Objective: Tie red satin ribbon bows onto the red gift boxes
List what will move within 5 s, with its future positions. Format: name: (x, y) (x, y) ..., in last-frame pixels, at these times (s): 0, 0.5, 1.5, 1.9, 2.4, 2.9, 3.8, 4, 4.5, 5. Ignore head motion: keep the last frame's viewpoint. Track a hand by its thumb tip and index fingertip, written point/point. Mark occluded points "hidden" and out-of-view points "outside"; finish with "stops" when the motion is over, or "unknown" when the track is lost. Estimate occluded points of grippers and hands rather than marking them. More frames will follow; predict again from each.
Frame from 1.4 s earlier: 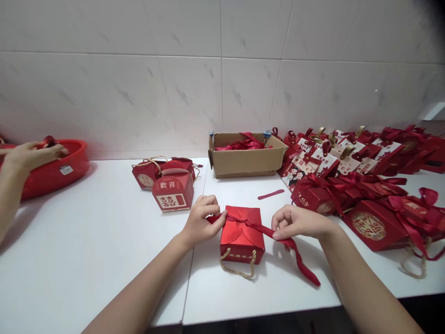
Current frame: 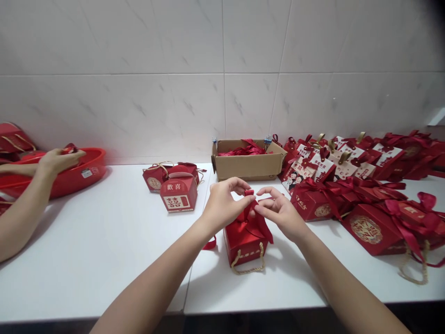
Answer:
red satin ribbon: (250, 208) (248, 212) (236, 217) (236, 211) (243, 211) (242, 210) (237, 217) (238, 216) (240, 219) (242, 221)
left hand: (254, 197)/(251, 192) (229, 212)/(218, 216) (229, 213)/(221, 233) (242, 190)/(244, 204) (238, 218)/(238, 217) (242, 219)/(238, 213) (234, 219)/(238, 220) (232, 217)/(238, 220) (233, 212)/(235, 209) (235, 223)/(241, 221)
right hand: (257, 208)/(252, 194) (251, 210)/(243, 210) (245, 212)/(240, 212) (241, 220)/(241, 228) (241, 215)/(244, 224) (245, 215)/(248, 208) (244, 219)/(239, 220) (244, 215)/(242, 220) (241, 214)/(236, 224) (246, 213)/(241, 216)

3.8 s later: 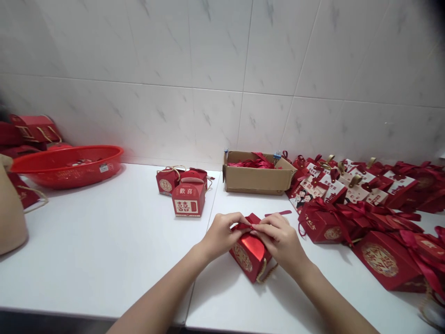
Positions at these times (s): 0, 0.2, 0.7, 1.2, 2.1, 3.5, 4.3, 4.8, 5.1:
red satin ribbon: (249, 227) (250, 227) (252, 230) (254, 232) (258, 236) (252, 239) stops
left hand: (245, 229)/(250, 230) (244, 227)/(250, 230) (246, 222)/(247, 219) (248, 233)/(253, 232) (247, 232)/(252, 232) (241, 231)/(246, 231) (250, 228)/(244, 238) (252, 232)/(252, 240) (255, 238)/(255, 244)
right hand: (256, 230)/(251, 231) (256, 227)/(254, 232) (255, 225)/(247, 235) (259, 225)/(253, 227) (266, 226)/(263, 218) (262, 241)/(248, 246) stops

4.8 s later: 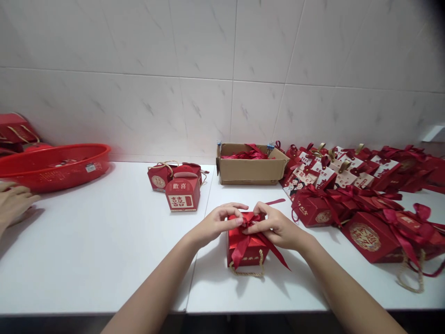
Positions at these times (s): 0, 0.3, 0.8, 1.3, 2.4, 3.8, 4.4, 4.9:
left hand: (245, 221)/(245, 228) (248, 226)/(248, 232) (244, 228)/(236, 227) (244, 213)/(239, 228) (248, 219)/(231, 222) (251, 223)/(226, 223) (245, 214)/(244, 229) (249, 231)/(241, 231)
right hand: (257, 228)/(243, 234) (258, 228)/(243, 235) (258, 227)/(243, 234) (259, 226)/(243, 233) (259, 227)/(243, 236) (258, 203)/(266, 209) (244, 235)/(239, 232) (248, 244)/(242, 245)

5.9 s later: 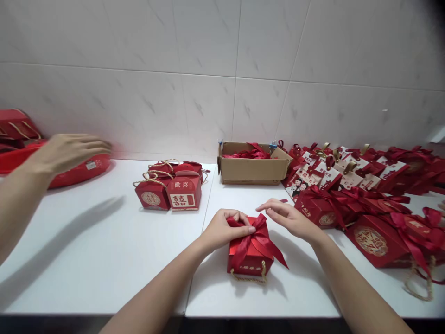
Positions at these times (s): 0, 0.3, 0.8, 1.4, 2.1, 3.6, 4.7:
red gift box with gold rope handles: (250, 250) (248, 252) (248, 253) (247, 251) (247, 253) (241, 252) (239, 246)
red satin ribbon: (254, 233) (255, 235) (255, 233) (256, 231) (259, 233) (247, 226) (245, 230)
left hand: (255, 229)/(249, 232) (256, 231)/(242, 234) (253, 229)/(235, 230) (255, 230)/(233, 233) (254, 232)/(226, 226) (247, 222)/(229, 222) (247, 224)/(224, 220)
right hand: (266, 213)/(258, 213) (261, 217)/(271, 225) (261, 219)/(276, 221) (260, 223)/(278, 223) (260, 222)/(280, 221) (245, 250)/(239, 250) (269, 223)/(270, 234)

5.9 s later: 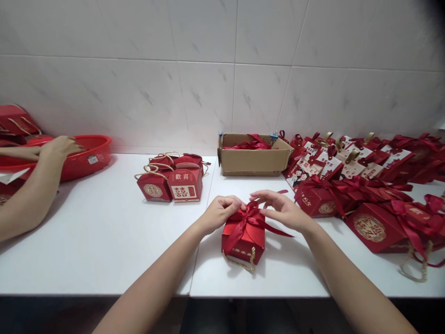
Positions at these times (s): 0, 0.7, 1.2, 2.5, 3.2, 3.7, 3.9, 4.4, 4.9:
red gift box with gold rope handles: (243, 237) (243, 244) (243, 250) (249, 245) (247, 246) (245, 247) (244, 248) (252, 244) (252, 244)
red satin ribbon: (248, 217) (244, 222) (243, 227) (246, 223) (240, 229) (239, 228) (239, 230) (255, 230) (252, 230)
left hand: (243, 202)/(243, 216) (245, 202)/(241, 219) (250, 216)/(232, 217) (245, 219)/(231, 218) (246, 219)/(233, 218) (246, 217)/(234, 217) (245, 220)/(234, 219) (249, 238)/(244, 220) (241, 214)/(243, 192)
right hand: (262, 210)/(253, 198) (249, 223)/(268, 223) (247, 228)/(272, 229) (256, 227)/(272, 238) (249, 237)/(274, 245) (245, 235)/(269, 239) (246, 237)/(270, 241) (262, 210)/(270, 221) (273, 265)/(250, 198)

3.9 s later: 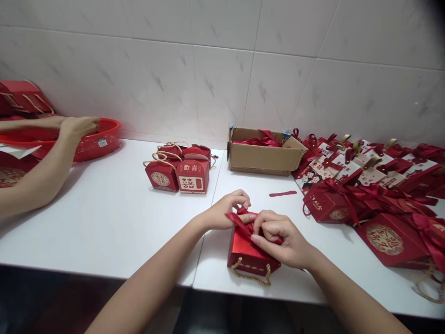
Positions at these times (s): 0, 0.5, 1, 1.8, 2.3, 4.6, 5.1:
red gift box with gold rope handles: (253, 246) (261, 243) (261, 243) (280, 195) (391, 252) (361, 234) (361, 234)
red satin ribbon: (249, 227) (265, 230) (263, 229) (285, 179) (411, 234) (373, 217) (373, 217)
red gift box with double happiness label: (193, 175) (193, 175) (193, 175) (193, 175) (193, 175) (196, 170) (198, 167)
left hand: (255, 218)/(243, 215) (259, 236)/(254, 217) (253, 211)/(255, 188) (250, 193)/(242, 180) (259, 213)/(254, 192) (214, 172)/(182, 160) (212, 171)/(181, 158)
right hand: (257, 236)/(283, 243) (276, 209)/(282, 221) (283, 268)/(263, 195) (281, 195)/(297, 170) (376, 254)/outside unknown

